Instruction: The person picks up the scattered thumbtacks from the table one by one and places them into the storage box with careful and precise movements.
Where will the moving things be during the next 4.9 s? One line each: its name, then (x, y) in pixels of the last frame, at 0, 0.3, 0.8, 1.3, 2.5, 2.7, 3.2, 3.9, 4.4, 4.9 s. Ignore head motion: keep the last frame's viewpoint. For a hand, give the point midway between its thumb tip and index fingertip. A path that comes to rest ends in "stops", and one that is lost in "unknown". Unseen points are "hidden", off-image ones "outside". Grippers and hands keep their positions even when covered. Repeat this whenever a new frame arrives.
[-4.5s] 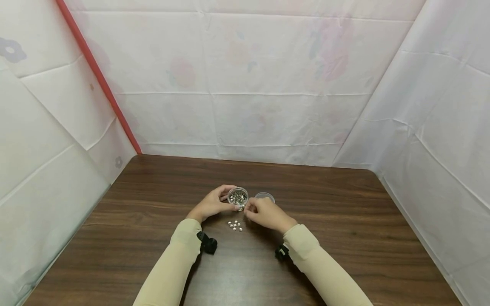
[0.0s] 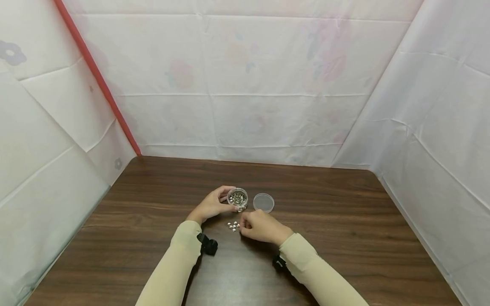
silver thumbtack: (240, 229) (241, 227) (241, 223) (241, 201) (240, 195) hidden hidden hidden hidden hidden
right hand: (235, 230) (235, 228) (236, 224) (236, 203) (233, 197) (233, 199) (234, 213) (232, 225) stops

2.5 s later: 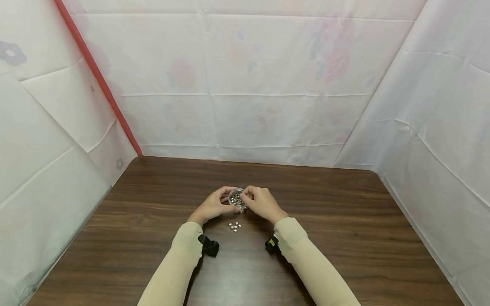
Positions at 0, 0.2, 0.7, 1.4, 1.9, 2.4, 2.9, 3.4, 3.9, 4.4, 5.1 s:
silver thumbtack: (240, 225) (240, 225) (240, 225) (240, 225) (239, 226) (240, 225) (241, 225) (242, 225) (243, 222) (244, 213) (245, 196)
right hand: (235, 198) (235, 200) (235, 213) (233, 226) (234, 226) (235, 227) (238, 226) (239, 225) (238, 222) (238, 214) (240, 198)

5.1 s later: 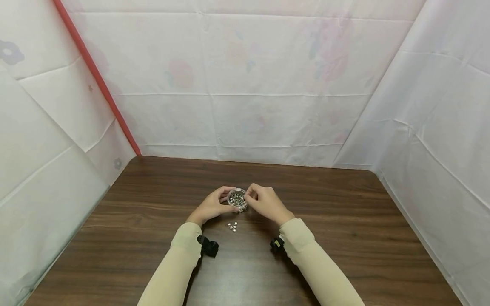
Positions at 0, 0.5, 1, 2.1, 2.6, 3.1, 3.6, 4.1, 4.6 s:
right hand: (239, 198) (237, 193) (236, 193) (232, 218) (229, 222) unknown

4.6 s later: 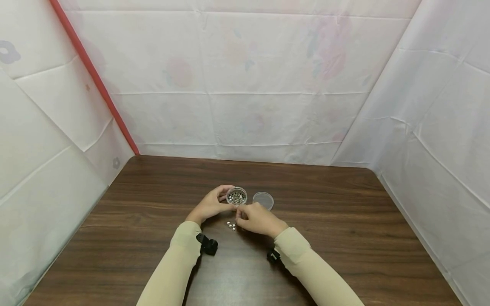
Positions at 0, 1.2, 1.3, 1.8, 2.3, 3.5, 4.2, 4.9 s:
silver thumbtack: (237, 220) (240, 196) (239, 195) (236, 194) (234, 192) hidden hidden hidden
right hand: (231, 221) (234, 198) (234, 197) (232, 195) (229, 193) (229, 211) (228, 221) (227, 225)

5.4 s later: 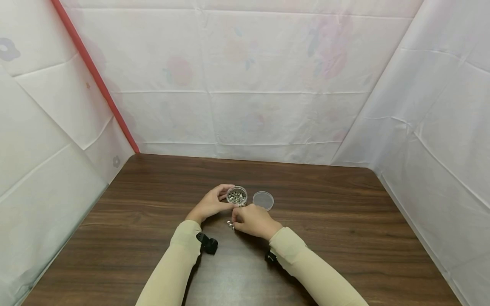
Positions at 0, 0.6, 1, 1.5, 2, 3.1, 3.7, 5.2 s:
silver thumbtack: (233, 224) (234, 223) (235, 222) (236, 217) (242, 199) (239, 193) hidden hidden
right hand: (227, 225) (228, 224) (228, 224) (230, 218) (237, 201) (233, 194) (233, 201) (227, 229)

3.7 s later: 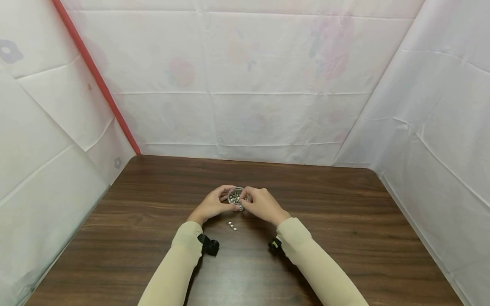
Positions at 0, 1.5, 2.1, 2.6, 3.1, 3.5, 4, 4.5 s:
silver thumbtack: (235, 229) (234, 229) (235, 228) (239, 223) (243, 211) (243, 202) (243, 198) (241, 197)
right hand: (234, 201) (228, 230) (230, 229) (233, 223) (237, 212) (238, 205) (238, 199) (236, 198)

